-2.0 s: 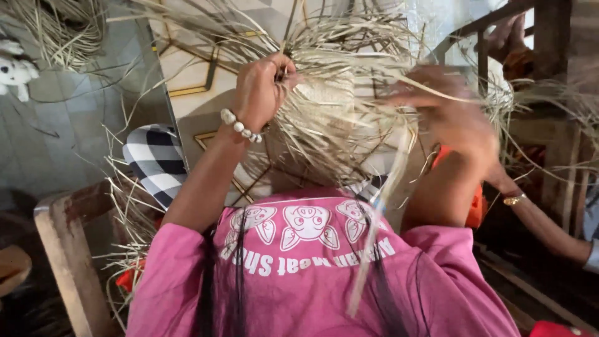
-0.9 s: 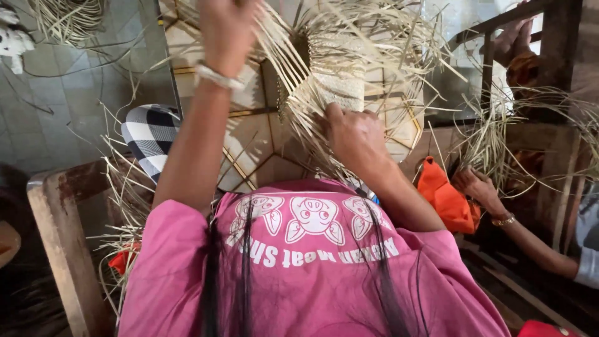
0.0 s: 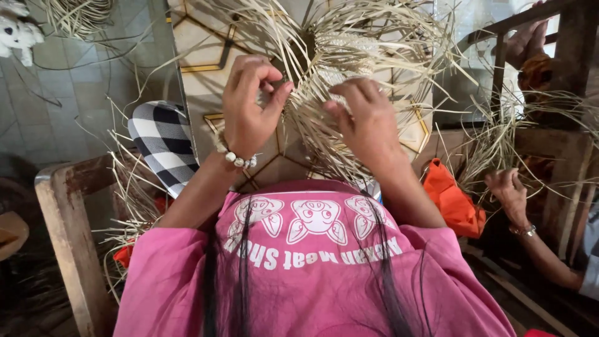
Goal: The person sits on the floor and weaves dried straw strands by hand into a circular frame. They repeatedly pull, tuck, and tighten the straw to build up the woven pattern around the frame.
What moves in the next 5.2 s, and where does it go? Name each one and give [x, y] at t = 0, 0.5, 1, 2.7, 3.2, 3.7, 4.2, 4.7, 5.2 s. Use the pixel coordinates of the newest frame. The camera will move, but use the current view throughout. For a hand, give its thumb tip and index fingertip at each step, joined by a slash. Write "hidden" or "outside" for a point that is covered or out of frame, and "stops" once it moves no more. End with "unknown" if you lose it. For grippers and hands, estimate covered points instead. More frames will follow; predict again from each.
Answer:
partly woven straw basket with loose strands: [335, 80] [333, 75] [331, 72] [320, 76] [298, 86] [319, 70] [339, 65] [348, 73] [356, 80]
left hand: [289, 80]/[276, 80] [301, 80]/[294, 75] [300, 88]/[302, 70] outside [198, 7]/[204, 25] [113, 25]/outside [313, 68]/[286, 71] [323, 79]/[303, 93] [331, 84]/[322, 96]
right hand: [328, 100]/[332, 93] [320, 87]/[312, 76] [304, 92]/[300, 94] [323, 65]/[315, 64] [250, 41]/[260, 41] [346, 4]/outside [314, 110]/[315, 106] [324, 119]/[328, 115] [348, 100]/[343, 94]

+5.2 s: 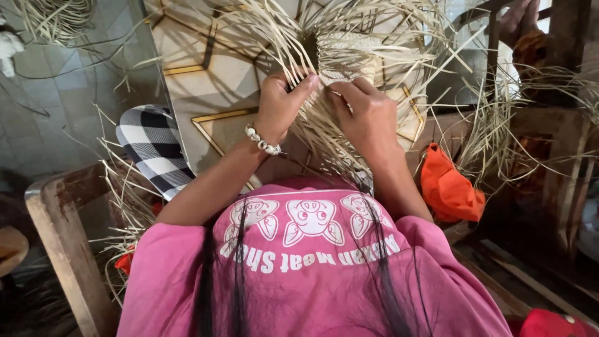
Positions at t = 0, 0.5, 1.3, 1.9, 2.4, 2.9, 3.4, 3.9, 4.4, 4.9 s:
partly woven straw basket with loose strands: [343, 70] [347, 69] [351, 76] [355, 89] [350, 80] [346, 82] [333, 80] [335, 87] [336, 88] [331, 85]
left hand: [319, 76]/[310, 90] [323, 81]/[322, 73] [331, 92]/[330, 72] [328, 88]/[332, 72] [302, 149]/[300, 146] [316, 82]/[318, 81] [308, 74]/[294, 62] unknown
right hand: [337, 92]/[332, 86] [349, 81]/[345, 76] [340, 82]/[341, 93] [256, 194]/[262, 191] [316, 136]/[307, 132] [331, 80]/[328, 79] [325, 85]/[318, 84] [314, 79]/[329, 85] [327, 84]/[327, 87] [323, 112]/[324, 116]

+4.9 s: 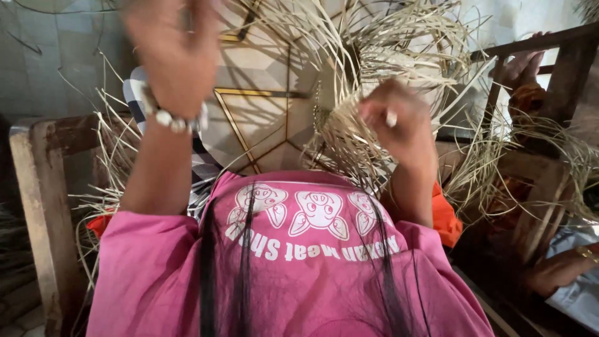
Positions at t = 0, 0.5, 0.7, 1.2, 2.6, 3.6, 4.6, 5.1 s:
partly woven straw basket with loose strands: [373, 86] [371, 93] [368, 91] [361, 99] [365, 106] [367, 101] [375, 100] [369, 96]
left hand: [278, 40]/[280, 35] [341, 111]/[314, 113] [329, 106]/[314, 117] [318, 112]/[322, 116] [326, 125]/[325, 130] [327, 121]/[331, 119] [335, 129]/[331, 135] [331, 129]/[327, 134]
right hand: [357, 111]/[358, 115] [300, 155]/[293, 159] [341, 123]/[327, 124] [339, 98]/[339, 95] [343, 103]/[344, 102] [345, 77]/[341, 67] [370, 107]/[370, 112] [355, 125]/[361, 130]

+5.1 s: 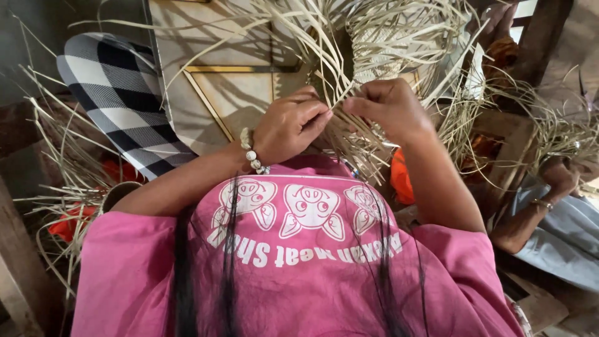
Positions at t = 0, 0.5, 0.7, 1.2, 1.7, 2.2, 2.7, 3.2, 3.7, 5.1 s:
partly woven straw basket with loose strands: [371, 73] [369, 71] [369, 71] [365, 69] [368, 65] [365, 65] [361, 65] [361, 64] [366, 68] [363, 74]
left hand: [330, 114]/[325, 120] [329, 116]/[325, 122] [327, 115]/[326, 121] [325, 107]/[323, 115] [326, 110]/[328, 116] [324, 110]/[327, 112] [322, 115]/[323, 114] [317, 104]/[315, 112] [326, 111]/[317, 120] [327, 106]/[322, 103]
right hand: [354, 106]/[361, 111] [348, 94]/[353, 98] [346, 94]/[352, 97] [368, 123]/[367, 113] [368, 112]/[369, 74] [335, 90]/[336, 91] [320, 109]/[321, 93] [329, 107]/[323, 103] [343, 117]/[334, 113] [329, 100]/[326, 91]

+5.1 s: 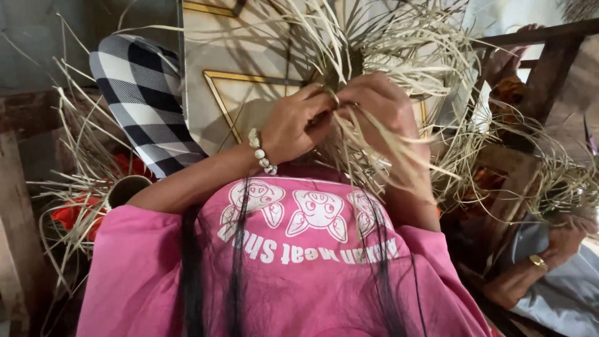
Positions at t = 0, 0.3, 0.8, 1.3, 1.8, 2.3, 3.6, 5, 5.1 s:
left hand: [338, 116]/[333, 113] [338, 113]/[334, 116] [342, 116]/[341, 110] [337, 107]/[343, 112] [349, 113]/[340, 117] [349, 121]/[340, 114] [335, 125]/[341, 110] [332, 109]/[341, 99] [338, 109]/[339, 102]
right hand: [340, 109]/[339, 101] [346, 123]/[343, 120] [353, 140]/[345, 135] [362, 109]/[360, 104] [350, 127]/[350, 124] [345, 110]/[349, 111] [348, 113]/[349, 111] [351, 115]/[349, 118] [349, 121]/[350, 120]

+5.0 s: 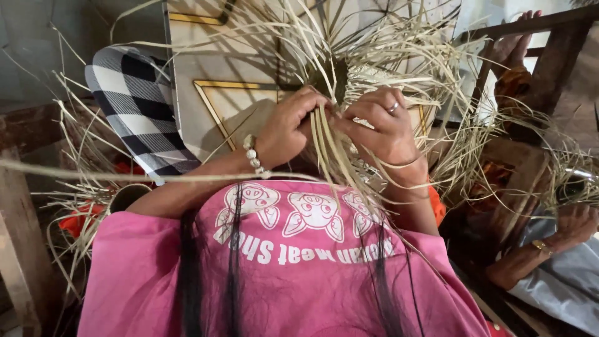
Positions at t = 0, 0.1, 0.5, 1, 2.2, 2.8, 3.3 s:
partly woven straw basket with loose strands: [361, 94] [358, 93] [357, 97] [356, 97] [354, 102] [356, 112] [354, 105]
left hand: [321, 116]/[330, 106] [327, 116]/[328, 109] [329, 121]/[325, 105] [327, 127]/[328, 115] [326, 132]/[315, 129] [326, 130]/[329, 129] [330, 121]/[327, 119]
right hand: [337, 124]/[336, 127] [334, 130]/[336, 129] [333, 116]/[337, 116] [323, 105]/[326, 102] [334, 110]/[336, 110] [359, 80]/[359, 85] [327, 114]/[338, 113]

